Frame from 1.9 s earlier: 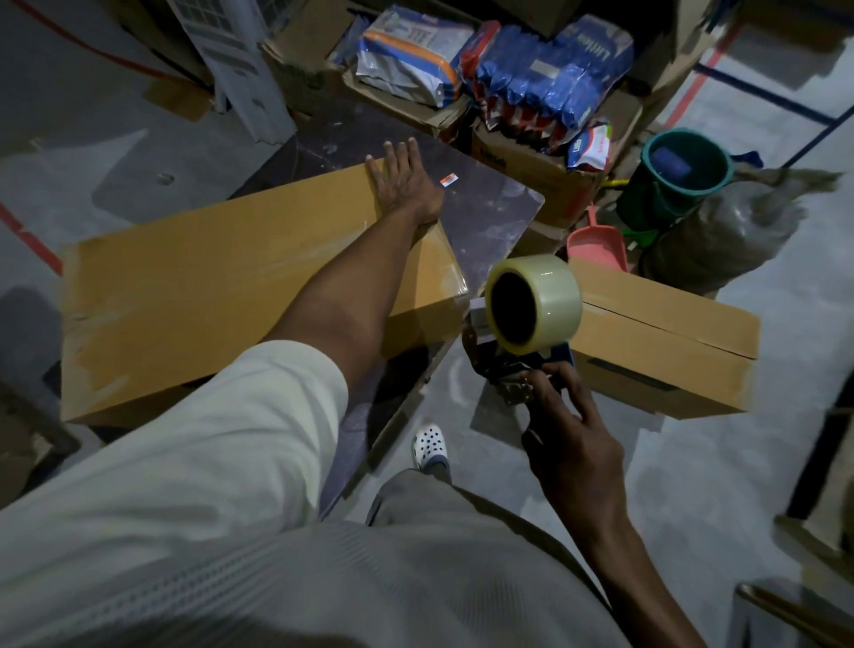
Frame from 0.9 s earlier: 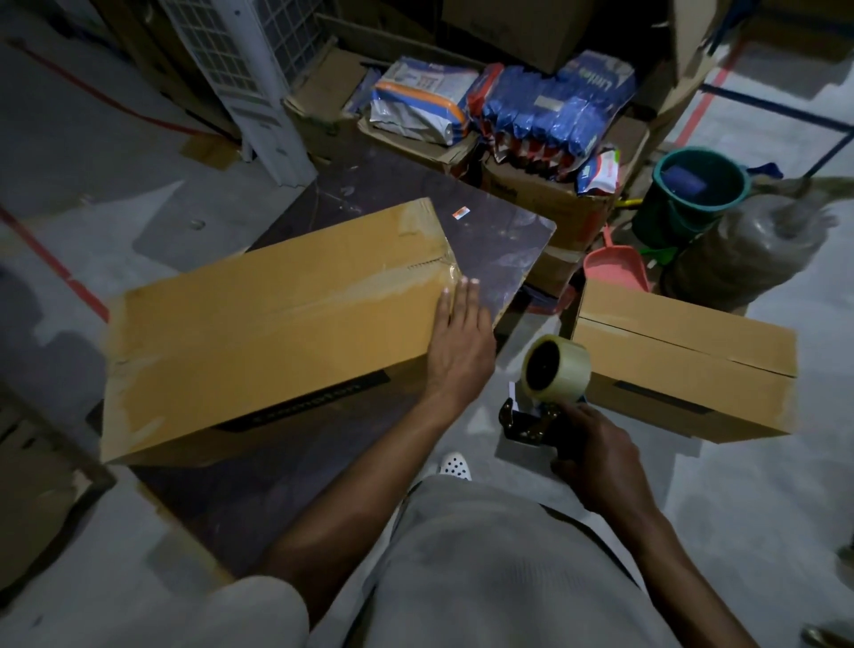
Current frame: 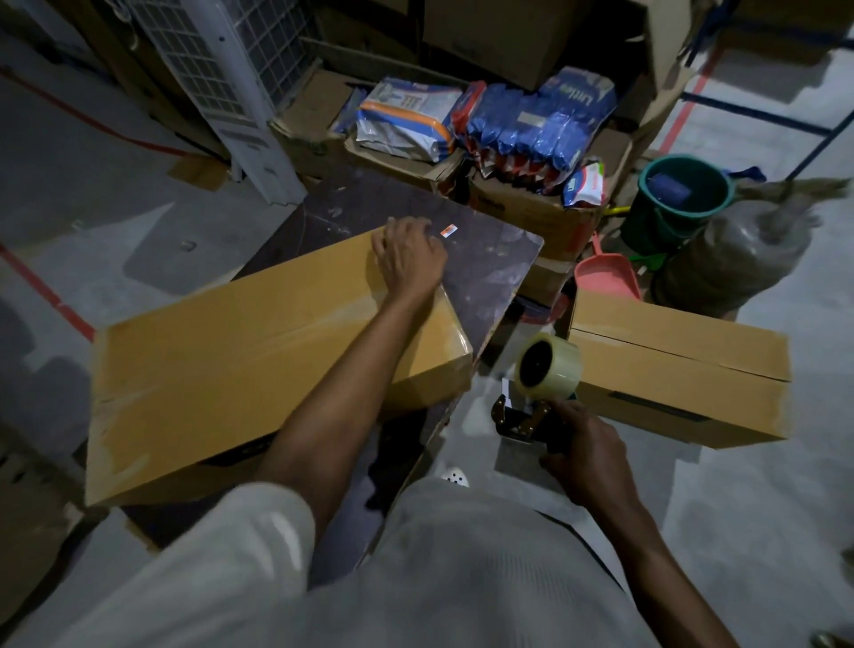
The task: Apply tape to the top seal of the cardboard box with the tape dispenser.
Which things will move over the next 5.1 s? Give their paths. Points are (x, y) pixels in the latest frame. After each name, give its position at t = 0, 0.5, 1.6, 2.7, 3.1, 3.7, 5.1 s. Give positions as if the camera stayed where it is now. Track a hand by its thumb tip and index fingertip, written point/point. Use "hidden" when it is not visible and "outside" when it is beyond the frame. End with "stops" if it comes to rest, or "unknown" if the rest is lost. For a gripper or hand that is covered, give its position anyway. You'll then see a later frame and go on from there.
tape dispenser with clear tape roll: (539, 390) (538, 369) (555, 450) (280, 547) (262, 543) (373, 597) (409, 560)
left hand: (427, 239)/(423, 230) (420, 223)/(408, 226) (426, 398)/(428, 390) (263, 511)/(242, 506) (233, 480)/(288, 521) (329, 555)/(366, 569) (259, 564)/(217, 535)
right hand: (553, 460)/(545, 402) (540, 432)/(546, 380) (570, 545)/(574, 468) (318, 643)/(324, 552) (276, 636)/(305, 552) outside outside/(472, 593)

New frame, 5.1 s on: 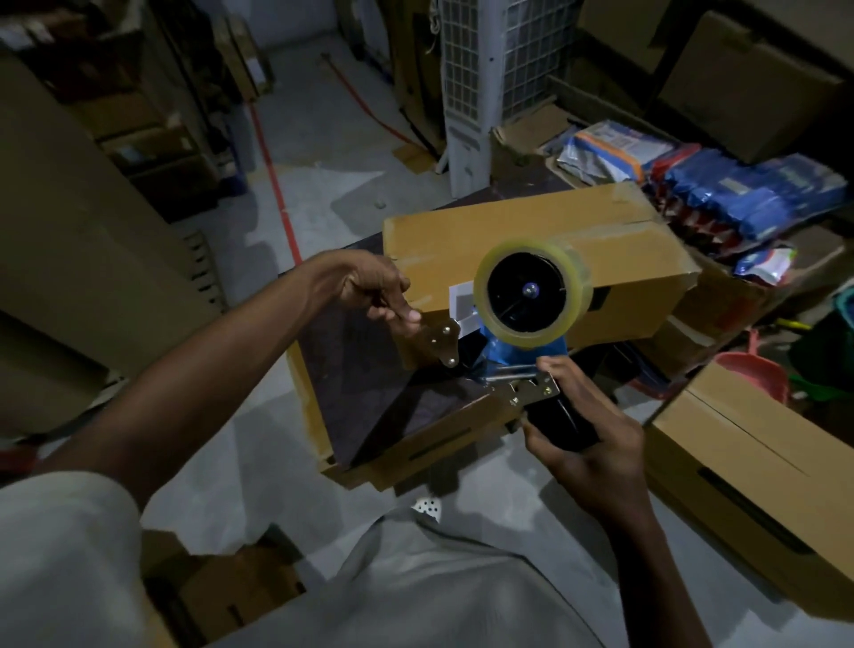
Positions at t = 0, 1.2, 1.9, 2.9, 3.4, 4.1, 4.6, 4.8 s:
tape dispenser with clear tape roll: (518, 334) (407, 270) (386, 252) (393, 247) (393, 247) (405, 290) (401, 320) (404, 335)
left hand: (410, 321)/(402, 286) (377, 212)/(369, 178) (382, 223)/(379, 200) (408, 200)/(415, 222) (408, 208)/(413, 227) stops
right hand: (530, 429)/(550, 370) (411, 341)/(397, 298) (398, 323)/(376, 273) (395, 318)/(378, 272) (390, 320)/(373, 273) (379, 387)/(371, 329) (386, 411)/(376, 352) (384, 429)/(380, 369)

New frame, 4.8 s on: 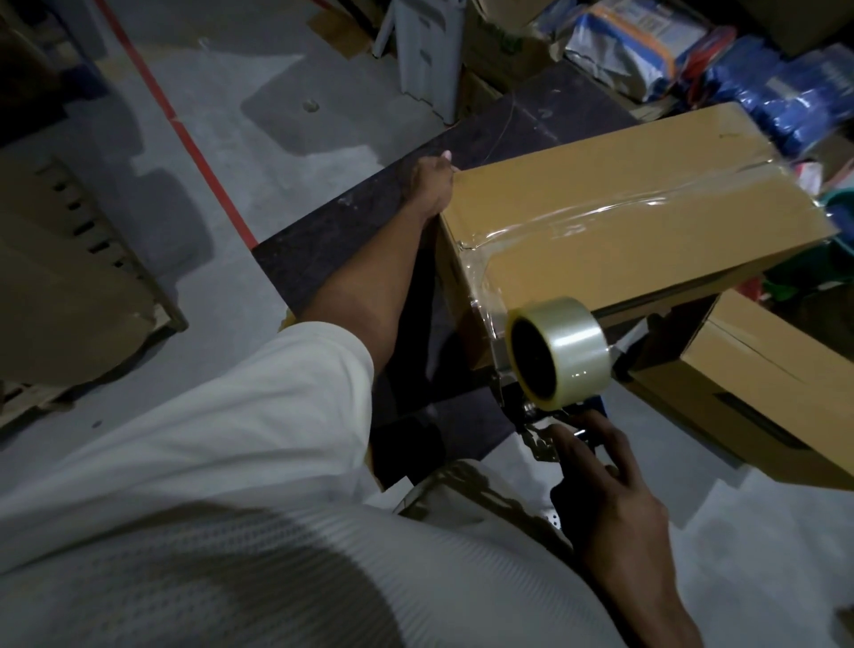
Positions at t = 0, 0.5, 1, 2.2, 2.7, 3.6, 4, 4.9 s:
tape dispenser with clear tape roll: (551, 377) (557, 439) (590, 387) (596, 298) (590, 234) (592, 225) stops
left hand: (446, 156)/(457, 183) (440, 157)/(457, 182) (400, 203)/(418, 213) (499, 286)/(497, 264) (470, 227)/(455, 198) (449, 173)/(431, 174) (662, 107)/(655, 151) (754, 106)/(733, 116)
right hand: (559, 511)/(544, 439) (569, 537)/(550, 453) (587, 503)/(598, 424) (587, 380)/(636, 312) (565, 287)/(616, 232) (495, 321)/(494, 293) (685, 234)/(683, 210) (822, 196)/(812, 188)

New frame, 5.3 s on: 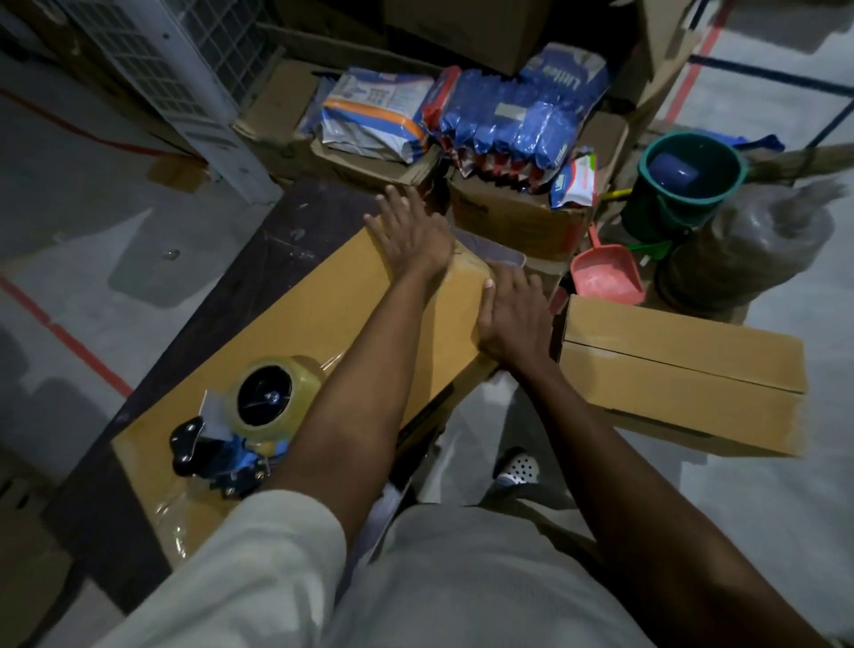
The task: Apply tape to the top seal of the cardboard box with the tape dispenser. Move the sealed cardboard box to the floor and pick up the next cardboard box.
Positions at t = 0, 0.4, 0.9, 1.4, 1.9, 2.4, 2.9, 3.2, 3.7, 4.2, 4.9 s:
tape dispenser with clear tape roll: (251, 428) (251, 428) (256, 425) (368, 319) (553, 213) (475, 241) (465, 258) (462, 277) stops
brown Crompton cardboard box: (320, 361) (320, 361) (320, 361) (320, 361) (320, 361) (320, 361) (320, 361) (320, 361) (246, 436) (145, 549) outside
left hand: (442, 220)/(415, 197) (338, 395)/(338, 360) (216, 557)/(217, 534) (341, 479)/(356, 466) (540, 298)/(532, 279) (465, 277)/(452, 268) (396, 298)/(388, 284) (258, 424)/(214, 420) (169, 582)/(95, 625) outside outside
right hand: (491, 280)/(498, 263) (345, 404)/(372, 360) (227, 535)/(284, 479) (363, 444)/(409, 391) (542, 284)/(579, 256) (483, 292)/(504, 270) (479, 259)/(472, 275) (389, 311)/(427, 274) (349, 354)/(389, 312) (246, 427)/(269, 391) outside

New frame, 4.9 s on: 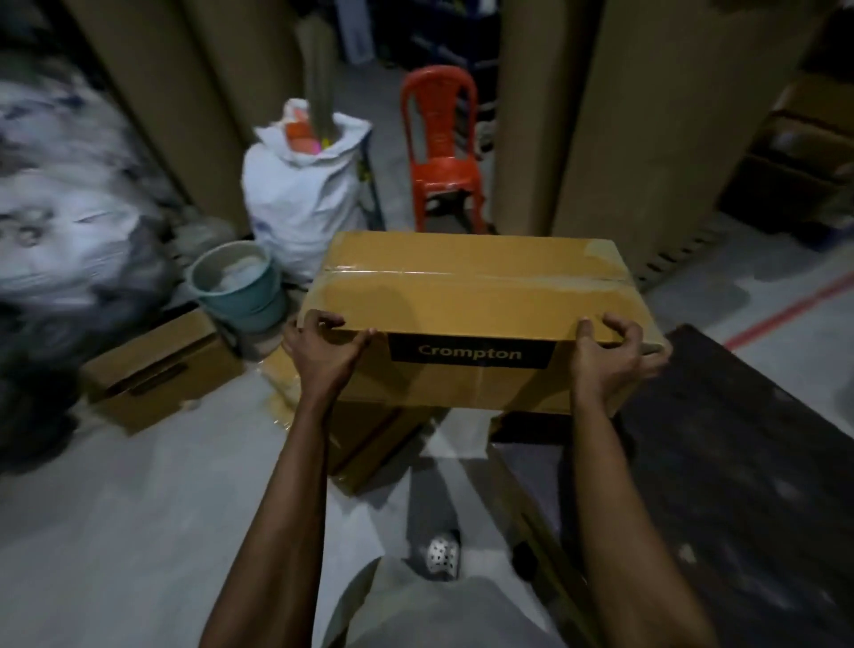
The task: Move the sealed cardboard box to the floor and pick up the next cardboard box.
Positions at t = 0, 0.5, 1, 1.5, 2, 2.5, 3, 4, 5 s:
brown Crompton cardboard box: (474, 314) (323, 321) (305, 283) (306, 286) (306, 286) hidden hidden hidden hidden
left hand: (372, 329)/(340, 322) (240, 374)/(213, 389) (260, 361)/(242, 364) (322, 338)/(309, 322) (453, 346)/(457, 328) outside outside outside outside
right hand: (581, 321)/(599, 320) (409, 278)/(423, 275) (381, 256)/(392, 251) (387, 288)/(400, 277) (490, 353)/(504, 347) outside outside outside outside

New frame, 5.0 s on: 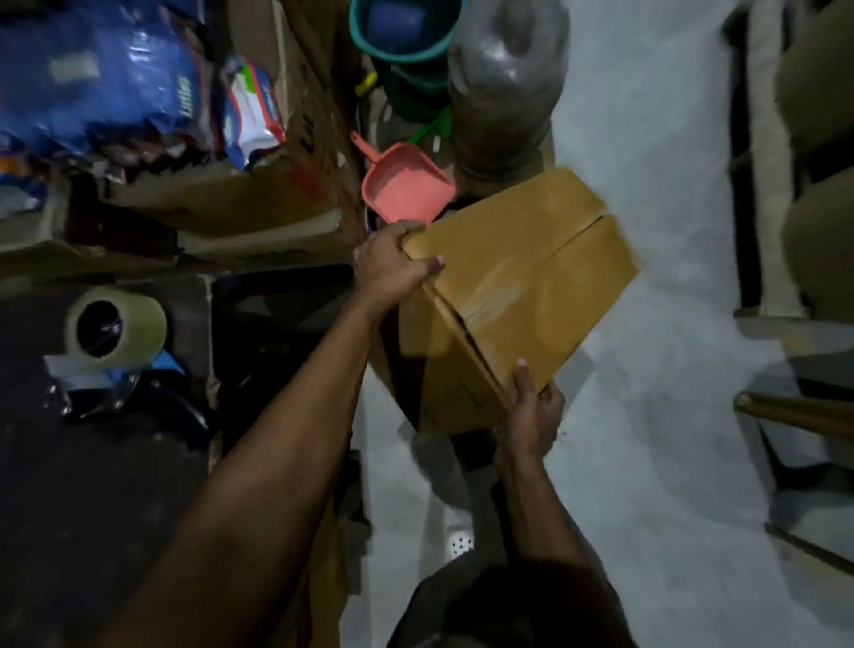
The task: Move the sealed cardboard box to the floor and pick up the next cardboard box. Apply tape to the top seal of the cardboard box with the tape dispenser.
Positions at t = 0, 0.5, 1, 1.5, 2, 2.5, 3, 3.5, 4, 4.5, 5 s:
tape dispenser with clear tape roll: (117, 361) (117, 361) (117, 361) (117, 361) (117, 361) (114, 361) (101, 367) outside outside outside outside
brown Crompton cardboard box: (500, 301) (407, 559) outside outside outside stops
left hand: (445, 258)/(425, 226) (135, 593)/(114, 579) unknown
right hand: (527, 361)/(540, 370) outside/(594, 551) unknown

